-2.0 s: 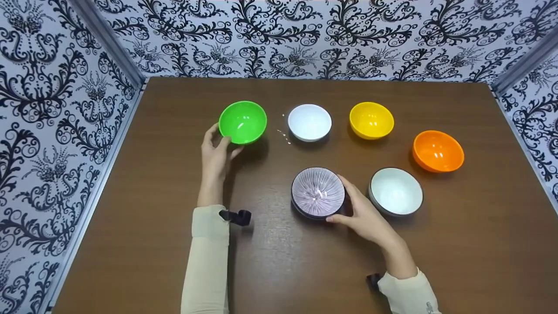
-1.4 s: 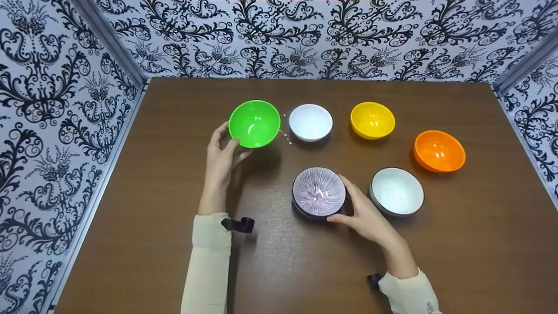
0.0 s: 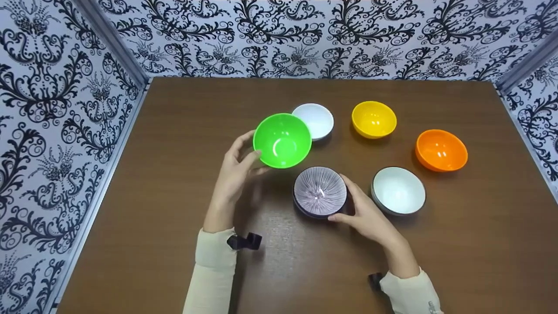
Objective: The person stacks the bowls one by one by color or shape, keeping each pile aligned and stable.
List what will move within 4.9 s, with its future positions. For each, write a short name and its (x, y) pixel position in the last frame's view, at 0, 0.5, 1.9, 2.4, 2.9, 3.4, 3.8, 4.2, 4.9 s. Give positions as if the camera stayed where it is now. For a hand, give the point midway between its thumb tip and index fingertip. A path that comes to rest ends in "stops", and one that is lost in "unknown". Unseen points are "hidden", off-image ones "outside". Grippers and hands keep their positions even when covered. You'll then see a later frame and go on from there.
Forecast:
green plastic bowl: (282, 140) (292, 152) (316, 175) (320, 177) (321, 180) (321, 184) (322, 187) stops
left hand: (261, 144) (271, 154) (294, 171) (299, 174) (307, 185) (308, 190) stops

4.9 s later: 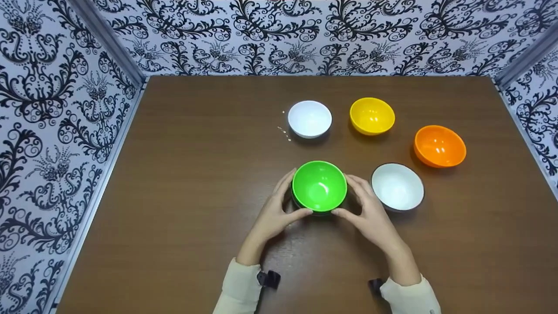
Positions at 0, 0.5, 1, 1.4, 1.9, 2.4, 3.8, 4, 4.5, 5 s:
right hand: (338, 195) (338, 195) (339, 195) (343, 195) (354, 191) (369, 186) (401, 186) (406, 187) (414, 189) (418, 192)

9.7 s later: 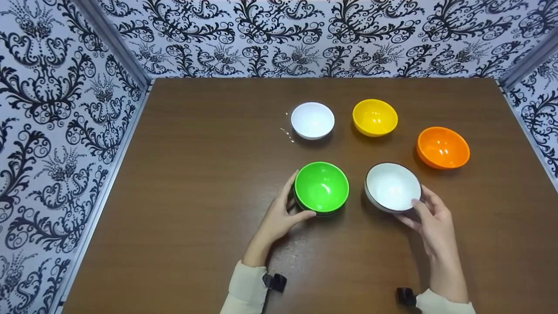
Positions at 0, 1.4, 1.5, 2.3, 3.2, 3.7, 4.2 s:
white ceramic bowl with dark rim: (393, 188) (380, 177) (378, 176) (366, 172) (352, 174) (342, 173) (333, 176)
right hand: (418, 193) (404, 180) (403, 178) (391, 174) (377, 174) (363, 178) (351, 183)

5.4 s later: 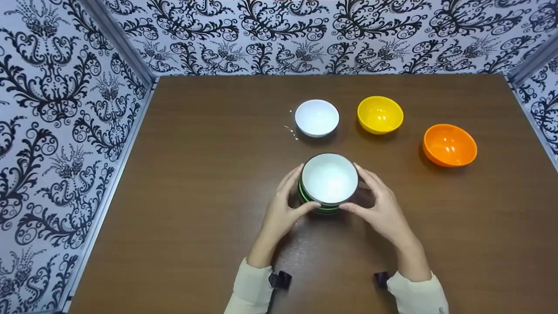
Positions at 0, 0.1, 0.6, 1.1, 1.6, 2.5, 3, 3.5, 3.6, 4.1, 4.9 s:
right hand: (348, 187) (348, 187) (347, 188) (346, 189) (345, 190) (350, 190) (357, 188) (368, 186) (370, 186) (380, 183) (401, 181)

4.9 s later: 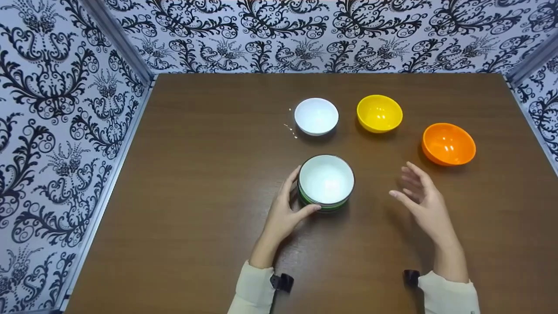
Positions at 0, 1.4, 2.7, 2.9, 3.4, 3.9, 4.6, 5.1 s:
right hand: (400, 179) (446, 183) (459, 175) (459, 173) (461, 167) (459, 164) (460, 159) unknown

